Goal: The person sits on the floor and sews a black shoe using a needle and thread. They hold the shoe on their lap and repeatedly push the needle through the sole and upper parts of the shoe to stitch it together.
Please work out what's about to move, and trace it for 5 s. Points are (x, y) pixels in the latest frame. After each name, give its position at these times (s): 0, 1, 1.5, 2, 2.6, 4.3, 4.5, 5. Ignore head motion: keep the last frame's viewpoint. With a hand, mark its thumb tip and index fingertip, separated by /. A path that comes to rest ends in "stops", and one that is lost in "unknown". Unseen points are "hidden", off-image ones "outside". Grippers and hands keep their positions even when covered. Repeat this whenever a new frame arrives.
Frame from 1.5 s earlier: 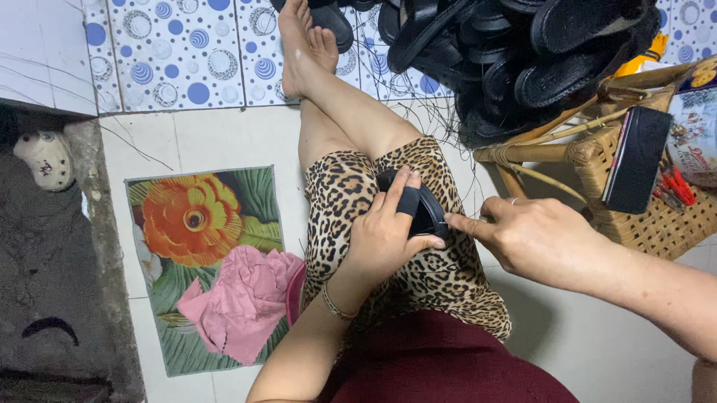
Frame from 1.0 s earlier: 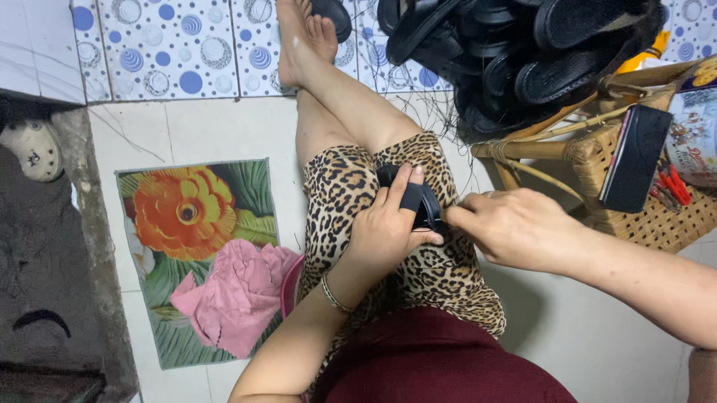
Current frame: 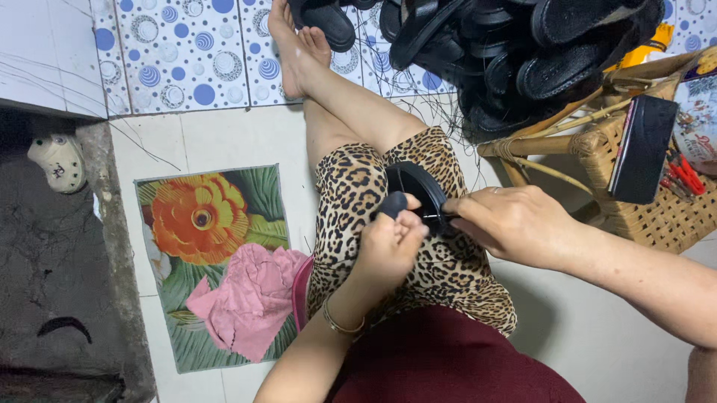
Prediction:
wooden-handled sewing awl: (462, 215) (467, 210) (471, 210) (485, 215) (479, 217) hidden (486, 215) (478, 222)
black sewing thread: (423, 217) (407, 192) (414, 206) (440, 219) (451, 212) (399, 205) (443, 223) (438, 217)
left hand: (424, 229)/(418, 208) (440, 227)/(428, 213) (466, 263)/(463, 258) (430, 229)/(434, 194) (422, 209)/(412, 172) (413, 246)/(411, 256) (468, 278)/(456, 290) (431, 234)/(412, 217)
right hand: (455, 221)/(456, 212) (458, 215)/(459, 212) (461, 219)/(460, 211) (505, 234)/(459, 217) (468, 208)/(469, 219) (496, 160)/(493, 134) (453, 220)/(446, 215) (452, 204)/(451, 210)

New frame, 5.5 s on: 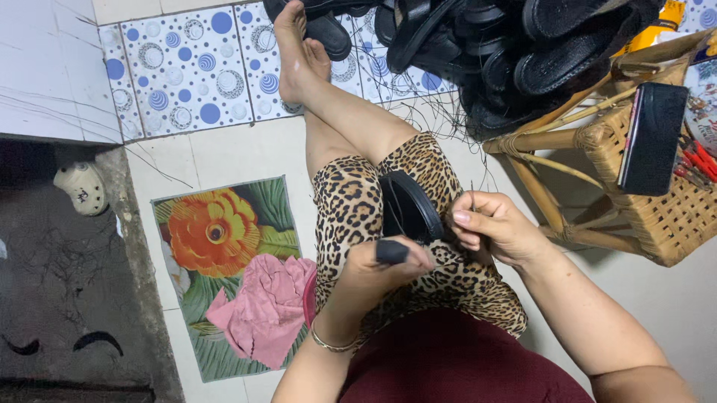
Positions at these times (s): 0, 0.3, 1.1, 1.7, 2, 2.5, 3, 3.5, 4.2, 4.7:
wooden-handled sewing awl: (478, 233) (475, 236) (471, 232) (463, 231) (459, 222) (460, 235) (470, 212) (477, 210) (453, 210) (456, 214)
black sewing thread: (439, 235) (439, 224) (427, 223) (426, 231) (437, 231) (394, 232) (360, 234) hidden hidden (423, 217)
left hand: (434, 269)/(432, 263) (426, 227)/(410, 253) (418, 237)/(402, 207) (412, 236)/(415, 259) (435, 231)/(416, 241) (434, 236)/(429, 227) (281, 227)/(269, 240) (439, 233)/(409, 188) (440, 227)/(409, 182) (430, 233)/(419, 224)
right hand: (456, 216)/(456, 222) (464, 195)/(463, 209) (453, 193)/(455, 204) (448, 191)/(449, 203) (447, 183)/(451, 199) (423, 242)/(430, 243) (475, 229)/(440, 213) (501, 219)/(448, 210) (444, 213)/(442, 213) (451, 224)/(454, 209)

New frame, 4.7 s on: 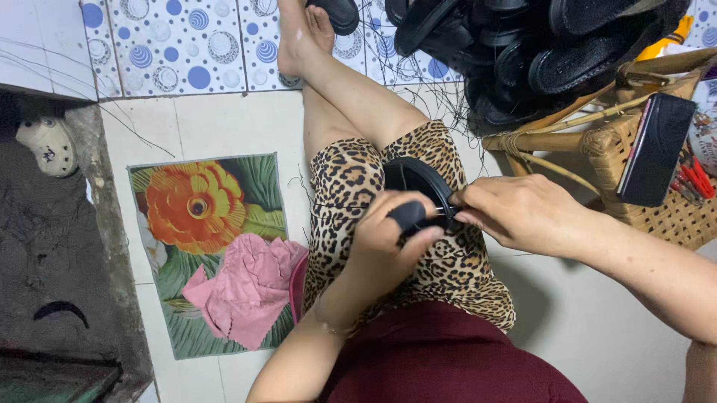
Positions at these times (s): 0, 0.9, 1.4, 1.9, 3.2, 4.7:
wooden-handled sewing awl: (466, 209) (477, 212) (493, 220) (509, 228) hidden (479, 209)
black sewing thread: (437, 210) (433, 217) (475, 203) (450, 205) (364, 213) hidden
left hand: (443, 228)/(432, 217) (429, 226)/(433, 210) (408, 205)/(403, 175) (413, 200)/(413, 177) (266, 209)/(265, 216) (442, 231)/(433, 210)
right hand: (460, 219)/(465, 204) (484, 221)/(463, 208) (552, 207)/(517, 169) (496, 202)/(489, 205) outside (445, 192)/(442, 206)

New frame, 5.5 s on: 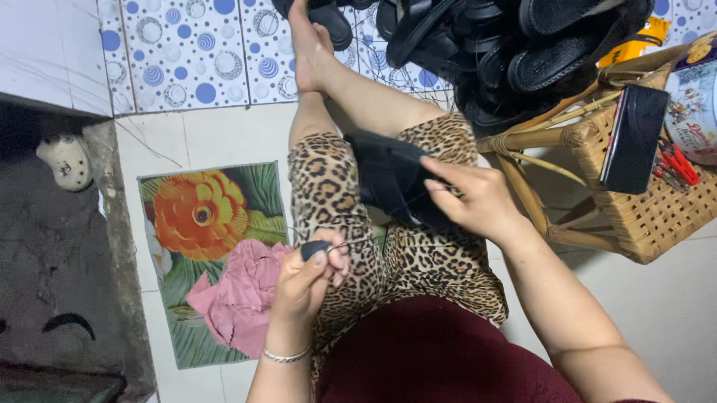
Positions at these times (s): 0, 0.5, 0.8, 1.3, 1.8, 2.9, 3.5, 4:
black sandal: (401, 179) (408, 173) (403, 181) (408, 177) (408, 191) (411, 194) stops
wooden-handled sewing awl: (455, 190) (450, 175) (448, 185) (466, 193) (457, 216) (475, 220) stops
black sewing thread: (364, 233) (322, 231) (318, 234) hidden hidden hidden hidden hidden
left hand: (324, 256)/(340, 265) (208, 244)/(227, 258) (227, 242)/(214, 240) (433, 238)/(419, 175) (436, 246)/(428, 183) (435, 241)/(416, 180) (437, 241)/(419, 181) (440, 239)/(422, 180)
right hand: (432, 183)/(423, 165) (421, 174)/(414, 150) (419, 181)/(415, 149) (453, 197)/(446, 169) (446, 206)/(437, 182) (468, 232)/(449, 214) (471, 233)/(447, 223) (483, 236)/(449, 225)

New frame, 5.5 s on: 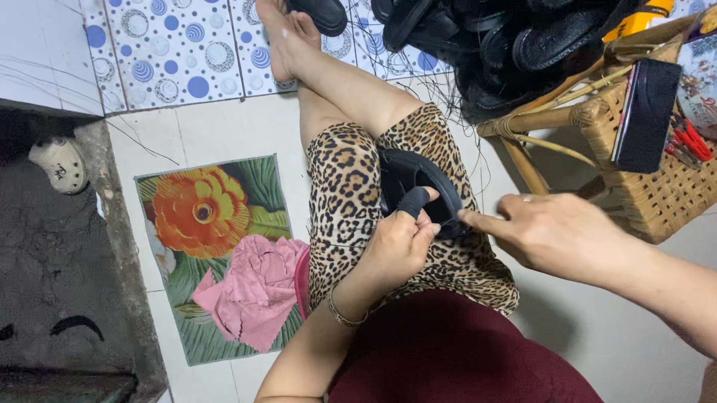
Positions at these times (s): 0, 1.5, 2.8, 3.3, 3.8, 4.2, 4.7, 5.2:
wooden-handled sewing awl: (493, 218) hidden (476, 203) (506, 186) (465, 208) (476, 204) (459, 194) (498, 203)
black sewing thread: (446, 223) (342, 214) (429, 202) (360, 224) (400, 220) (389, 220) (376, 219) (366, 219)
left hand: (429, 226)/(433, 195) (262, 204)/(260, 198) (415, 202)/(388, 219) (246, 216)/(237, 231) (405, 222)/(370, 182) (446, 224)/(414, 171) (444, 219)/(413, 165) (303, 226)/(289, 242)
right hand: (504, 236)/(468, 216) (685, 112)/(681, 112) (448, 197)/(467, 212) (499, 198)/(479, 155) (475, 223)/(443, 205) (489, 217)/(454, 201) (449, 207)/(446, 192) (629, 113)/(668, 98)

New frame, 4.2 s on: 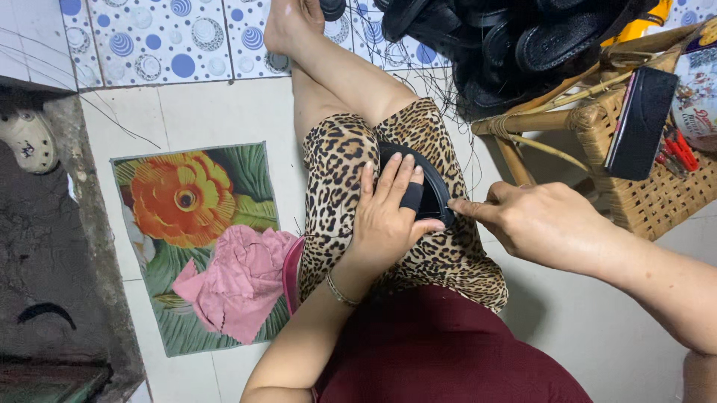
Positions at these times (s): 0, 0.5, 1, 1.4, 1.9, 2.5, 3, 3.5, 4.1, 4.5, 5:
wooden-handled sewing awl: (484, 209) (469, 199) (510, 210) (510, 210) (510, 210) (473, 209) (477, 209) (521, 202) (497, 217) (489, 223) (455, 220)
black sewing thread: (389, 219) (375, 218) (363, 216) (407, 213) (436, 215) (417, 216) (435, 218) (455, 207) (448, 208) (429, 212) (410, 210)
left hand: (448, 227)/(418, 171) (446, 222)/(418, 164) (299, 222)/(283, 237) (364, 219)/(352, 203) (429, 245)/(427, 240) (415, 222)/(405, 195) (432, 224)/(425, 183) (419, 213)/(415, 177) (418, 205)/(413, 169) (408, 204)/(401, 192) (368, 210)/(368, 196)
right hand: (491, 221)/(455, 203) (452, 210)/(449, 194) (627, 122)/(665, 109) (619, 126)/(667, 117) (531, 194)/(520, 178) (465, 214)/(461, 206) (474, 216)/(469, 216) (534, 218)/(492, 198) (472, 201)/(474, 213) (465, 214)/(479, 235) (450, 197)/(448, 210)

